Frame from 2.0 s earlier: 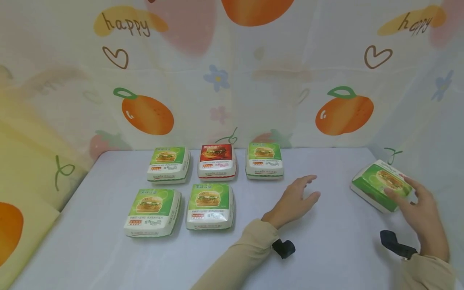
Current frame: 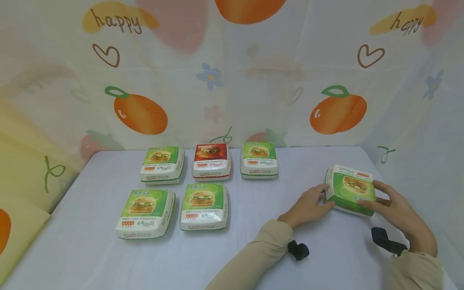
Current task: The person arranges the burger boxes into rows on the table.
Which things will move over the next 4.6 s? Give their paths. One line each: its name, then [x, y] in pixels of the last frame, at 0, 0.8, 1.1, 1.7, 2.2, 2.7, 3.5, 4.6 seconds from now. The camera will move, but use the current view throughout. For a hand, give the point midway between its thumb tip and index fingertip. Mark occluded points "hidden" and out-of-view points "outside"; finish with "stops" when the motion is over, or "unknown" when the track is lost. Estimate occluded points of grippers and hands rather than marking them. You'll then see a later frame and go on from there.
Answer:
green and white burger box: [350, 190] [335, 190] [327, 191] [314, 196] [308, 199] [302, 203] [295, 207] [287, 208]
left hand: [326, 192] [312, 193] [305, 194] [292, 198] [285, 201] [280, 200] [270, 193] [269, 200]
right hand: [362, 188] [344, 185] [336, 185] [324, 187] [321, 190] [314, 194] [311, 201] [297, 198]

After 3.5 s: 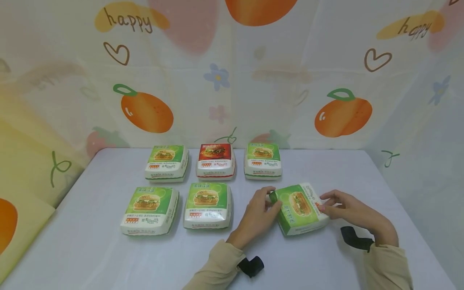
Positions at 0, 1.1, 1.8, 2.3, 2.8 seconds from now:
green and white burger box: [299, 209] [291, 209] [278, 205] [271, 202] [268, 201]
left hand: [274, 194] [272, 201] [254, 191] [249, 187] [250, 188]
right hand: [314, 203] [300, 200] [289, 202] [281, 199] [278, 199]

